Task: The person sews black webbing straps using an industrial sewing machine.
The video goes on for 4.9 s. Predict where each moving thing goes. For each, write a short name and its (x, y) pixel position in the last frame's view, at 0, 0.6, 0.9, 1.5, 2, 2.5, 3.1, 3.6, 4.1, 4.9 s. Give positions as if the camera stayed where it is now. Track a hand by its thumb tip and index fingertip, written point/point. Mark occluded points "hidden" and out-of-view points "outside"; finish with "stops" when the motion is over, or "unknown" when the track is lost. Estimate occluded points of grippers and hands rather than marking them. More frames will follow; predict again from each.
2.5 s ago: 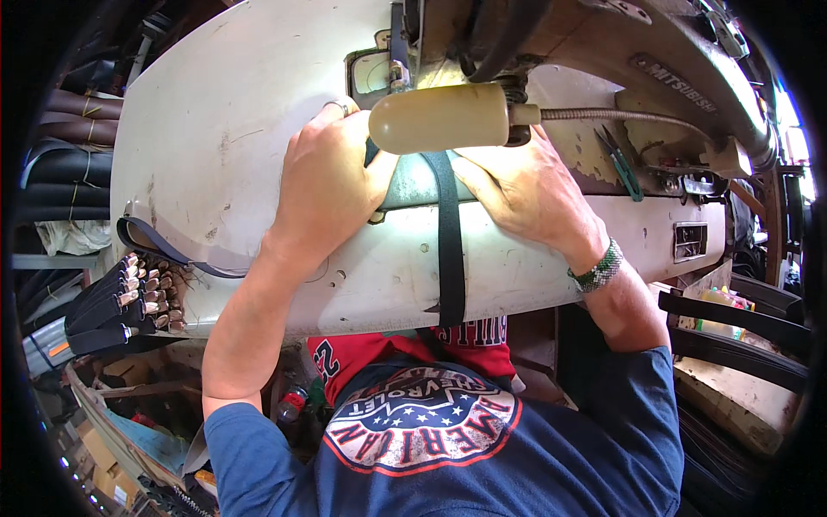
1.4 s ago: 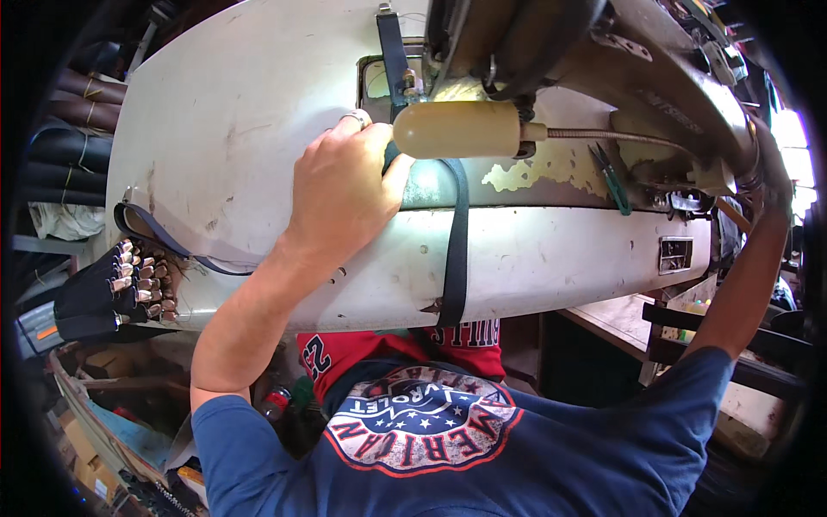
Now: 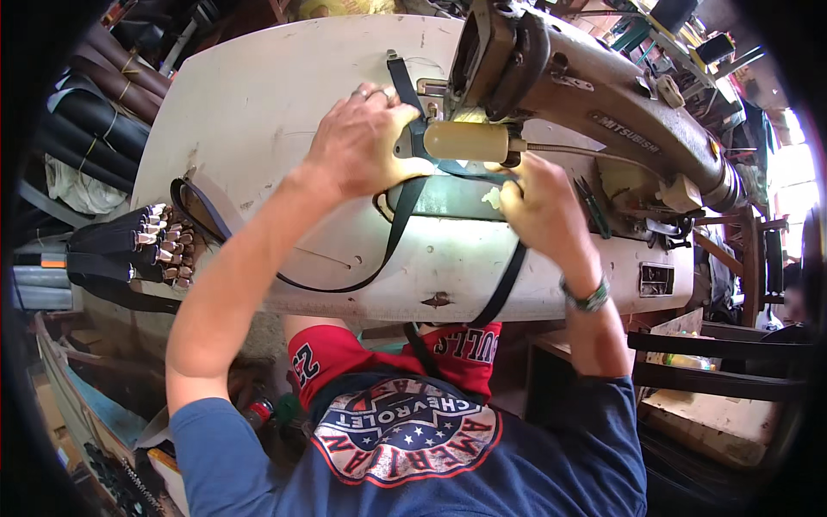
black webbing suspenders with metal clips: (421, 158) (420, 179) (420, 182) (421, 181) (427, 180) (428, 176) (425, 179) (422, 180) (426, 179) (427, 189)
sewing machine handwheel: (731, 191) (731, 191) (731, 191) (731, 191) (731, 191) (731, 191) (731, 191) (731, 191) (727, 183) (757, 194)
left hand: (414, 160)/(392, 123) (412, 161)/(418, 124) (419, 164)/(415, 122) (409, 162)/(413, 127) (418, 161)/(412, 127) (418, 159)/(412, 121) (415, 155)/(408, 120) (411, 156)/(412, 121) stops
right hand: (506, 187)/(500, 180) (462, 180)/(479, 165) (464, 180)/(481, 168) (466, 183)/(472, 154) (470, 180)/(478, 158) (474, 178)/(491, 156) (473, 168)/(485, 155) (513, 189)/(518, 158) (720, 190)/(727, 162) (760, 203)/(764, 192)

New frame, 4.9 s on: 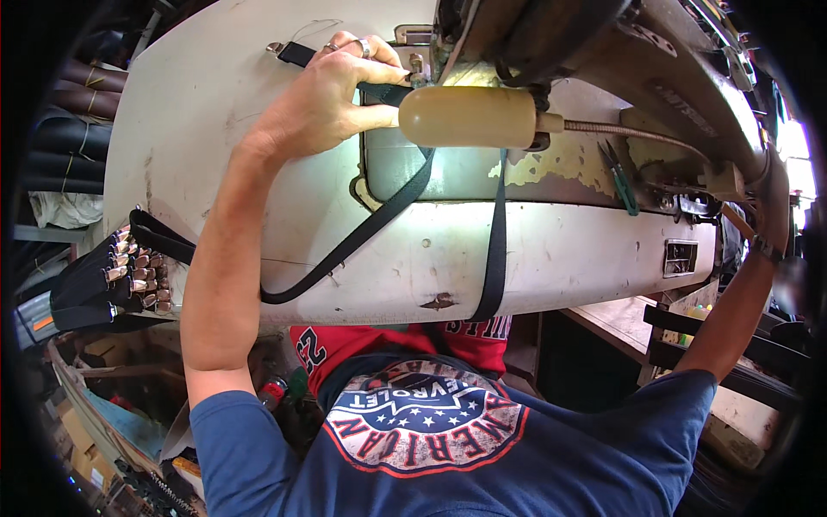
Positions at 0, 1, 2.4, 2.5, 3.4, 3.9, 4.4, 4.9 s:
black webbing suspenders with metal clips: (425, 155) (423, 131) (396, 130) (395, 132) (396, 139) (396, 134) (396, 130) (399, 138)
left hand: (394, 114)/(403, 81) (410, 116)/(412, 83) (414, 140)/(398, 114) (414, 141)/(399, 115) (416, 143)/(402, 110) (414, 140)/(394, 114) (414, 136)/(397, 111) (426, 141)/(407, 120)
right hand: (763, 176)/(768, 166) (726, 200)/(739, 199) (507, 135)/(519, 124) (509, 134)/(522, 125) (514, 126)/(524, 120) (513, 125)/(527, 118) (511, 119)/(520, 108) (508, 114)/(510, 95)

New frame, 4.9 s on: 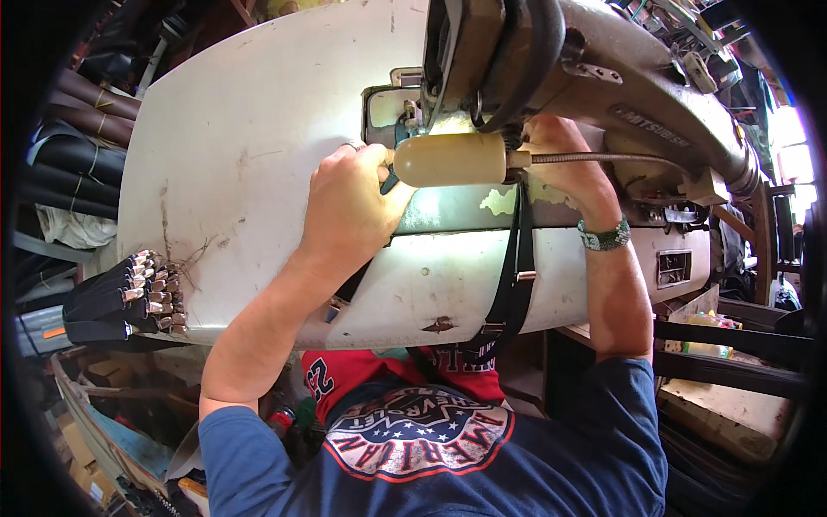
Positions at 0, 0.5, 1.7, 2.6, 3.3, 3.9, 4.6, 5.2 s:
black webbing suspenders with metal clips: (390, 180) (439, 196) (409, 163) (422, 163) (374, 168) (393, 175) (400, 188) (401, 155)
left hand: (413, 181)/(396, 162) (409, 178)/(392, 162) (397, 170)/(381, 167) (238, 77)/(254, 68) (319, 90)/(329, 64) (383, 221)/(400, 178) (393, 227)/(402, 193) (391, 224)/(400, 192)
right hand: (492, 147)/(495, 128) (775, 170)/(757, 129) (503, 150)/(515, 135) (492, 79)/(508, 79) (463, 73)/(469, 62) (462, 189)/(454, 173) (450, 208)/(439, 181) (448, 206)/(441, 186)

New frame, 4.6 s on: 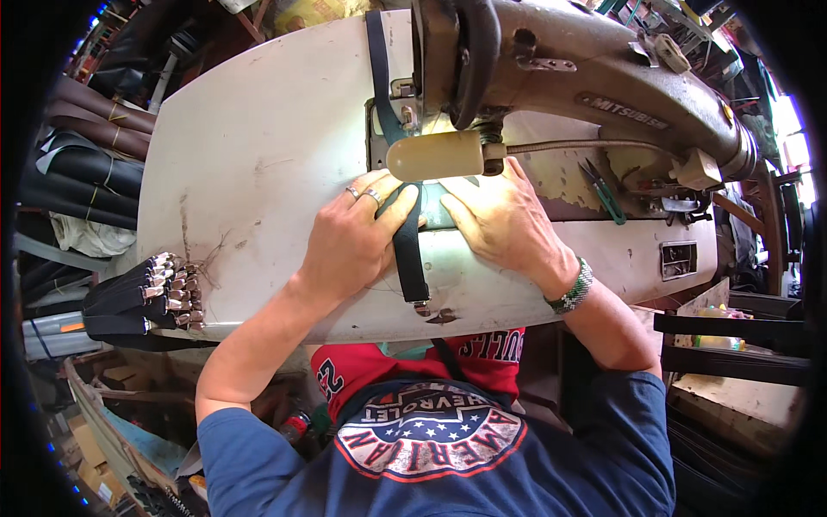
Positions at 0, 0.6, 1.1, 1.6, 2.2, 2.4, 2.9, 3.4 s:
black webbing suspenders with metal clips: (407, 190) (406, 159) (408, 159) (402, 152) (394, 151) (388, 144) (382, 140) (387, 134)
left hand: (401, 227)/(409, 194) (399, 224)/(407, 193) (409, 228)/(414, 195) (411, 229)/(418, 197) (412, 233)/(420, 202) (413, 236)/(429, 203) stops

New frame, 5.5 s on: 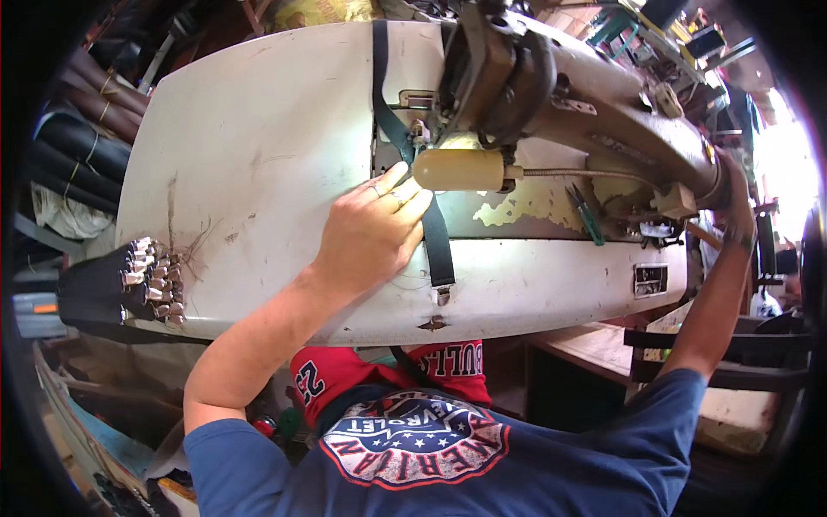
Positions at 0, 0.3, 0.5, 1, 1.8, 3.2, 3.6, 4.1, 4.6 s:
black webbing suspenders with metal clips: (406, 150) (401, 152) (409, 149) (408, 151) (410, 139) (410, 174) (411, 173) (410, 165) (419, 161)
left hand: (418, 224)/(426, 195) (410, 228)/(418, 202) (419, 222)/(432, 196) (414, 224)/(426, 200) (396, 182)/(415, 162) (419, 187)/(413, 157) (413, 181)/(413, 154) (412, 173)/(411, 148) (431, 177)/(422, 144)
right hand: (721, 175)/(721, 155) (736, 156)/(723, 147) (732, 145)/(721, 152) (735, 168)/(720, 160) (743, 198)/(737, 166) (463, 192)/(463, 166) (467, 194)/(468, 170) (473, 189)/(475, 155) (738, 151)/(736, 145)

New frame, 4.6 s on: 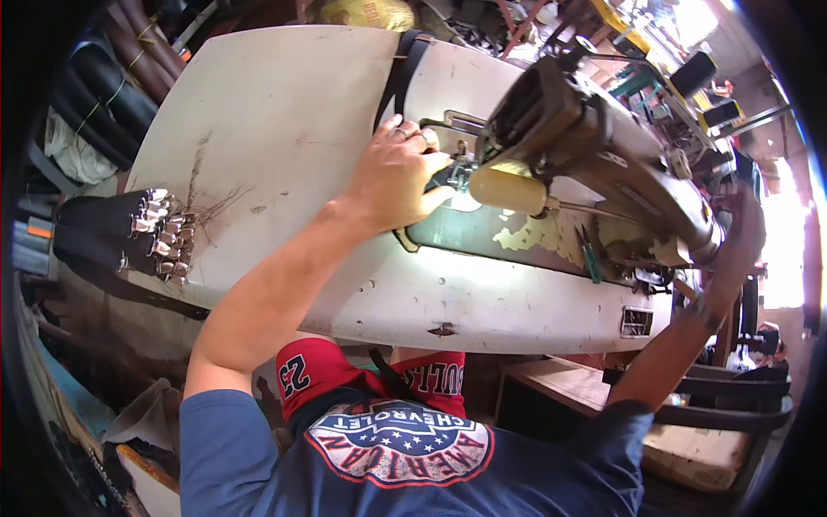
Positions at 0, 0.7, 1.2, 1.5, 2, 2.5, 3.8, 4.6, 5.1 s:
black webbing suspenders with metal clips: (437, 178) (443, 149) (381, 108) (418, 125) (373, 93) (332, 89) (324, 77) stops
left hand: (452, 193)/(449, 162) (425, 157)/(430, 130) (375, 117)/(366, 95) (412, 140)/(410, 110) (343, 116)/(335, 82) (205, 106)/(209, 92) (117, 197)/(122, 219) unknown
right hand: (729, 207)/(728, 202) (717, 226)/(716, 207) (722, 216)/(720, 210) (554, 240)/(557, 214) (522, 176)/(531, 174) (533, 185)/(541, 177) (521, 160)/(537, 142) (610, 203)/(613, 193) (573, 212)/(586, 194)

